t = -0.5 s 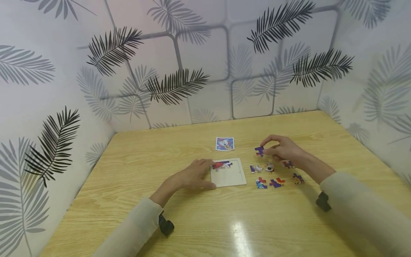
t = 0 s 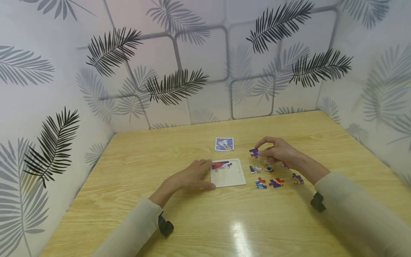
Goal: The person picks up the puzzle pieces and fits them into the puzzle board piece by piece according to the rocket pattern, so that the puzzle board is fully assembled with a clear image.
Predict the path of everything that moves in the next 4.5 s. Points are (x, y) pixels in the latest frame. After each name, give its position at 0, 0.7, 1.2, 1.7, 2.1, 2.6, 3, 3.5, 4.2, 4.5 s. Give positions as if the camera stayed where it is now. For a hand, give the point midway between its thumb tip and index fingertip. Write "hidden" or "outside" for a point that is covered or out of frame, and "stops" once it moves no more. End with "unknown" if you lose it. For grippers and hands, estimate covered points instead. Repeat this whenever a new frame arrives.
purple corner puzzle piece: (254, 153) (246, 155) (241, 159) (237, 161) (235, 161) (233, 162) stops
right hand: (254, 149) (246, 151) (241, 154) (238, 156) (236, 156) (235, 157) stops

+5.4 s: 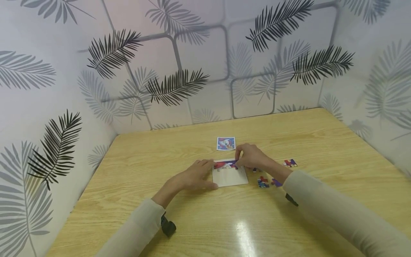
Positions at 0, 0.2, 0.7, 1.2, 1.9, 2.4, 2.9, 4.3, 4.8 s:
right hand: (235, 161) (235, 160) (236, 159) (237, 153) (244, 150) (248, 150) (253, 152) (256, 158) (256, 161)

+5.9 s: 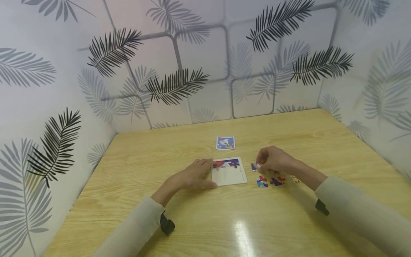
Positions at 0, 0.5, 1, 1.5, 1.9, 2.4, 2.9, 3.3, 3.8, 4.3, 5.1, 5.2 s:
purple and white edge puzzle piece: (256, 167) (256, 167) (257, 165) (256, 164) (254, 164) (251, 164) (249, 163) (246, 165) (239, 163) (235, 163) (229, 161) (229, 162)
right hand: (255, 164) (256, 163) (257, 162) (256, 160) (254, 159) (251, 159) (249, 160) (247, 162) (240, 159) (236, 159) (233, 157) (232, 157)

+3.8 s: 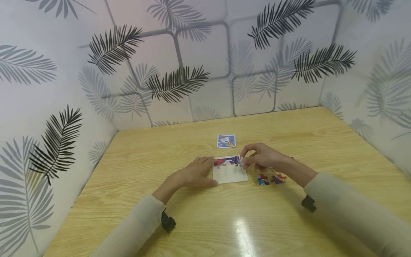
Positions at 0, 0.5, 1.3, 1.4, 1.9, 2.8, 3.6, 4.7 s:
purple and white edge puzzle piece: (240, 161) (236, 161) (230, 160) (230, 160) (227, 164) (222, 168) (219, 169) (218, 168)
right hand: (241, 157) (237, 157) (234, 155) (233, 155) (231, 160) (226, 162) stops

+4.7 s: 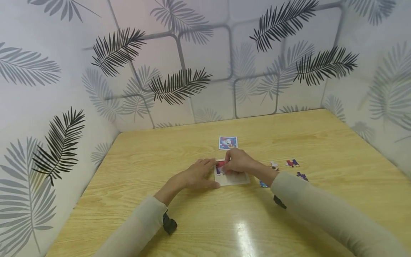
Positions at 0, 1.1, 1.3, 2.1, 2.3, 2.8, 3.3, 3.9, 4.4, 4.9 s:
right hand: (224, 165) (227, 157) (229, 156) (235, 155) (239, 155) (243, 155) (248, 155) (255, 156) (260, 156) (267, 157)

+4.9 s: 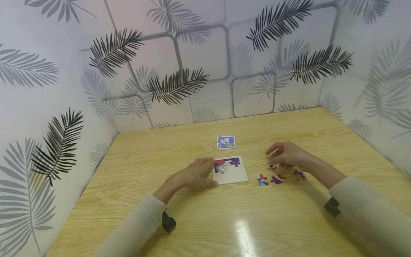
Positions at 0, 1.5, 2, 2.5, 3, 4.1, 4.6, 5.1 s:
white center puzzle piece: (272, 166) (272, 164) (273, 163) (273, 161) (270, 162) (263, 157) (255, 157) (247, 156)
right hand: (264, 156) (266, 160) (266, 161) (266, 159) (265, 157) (260, 154) (254, 153) (246, 153)

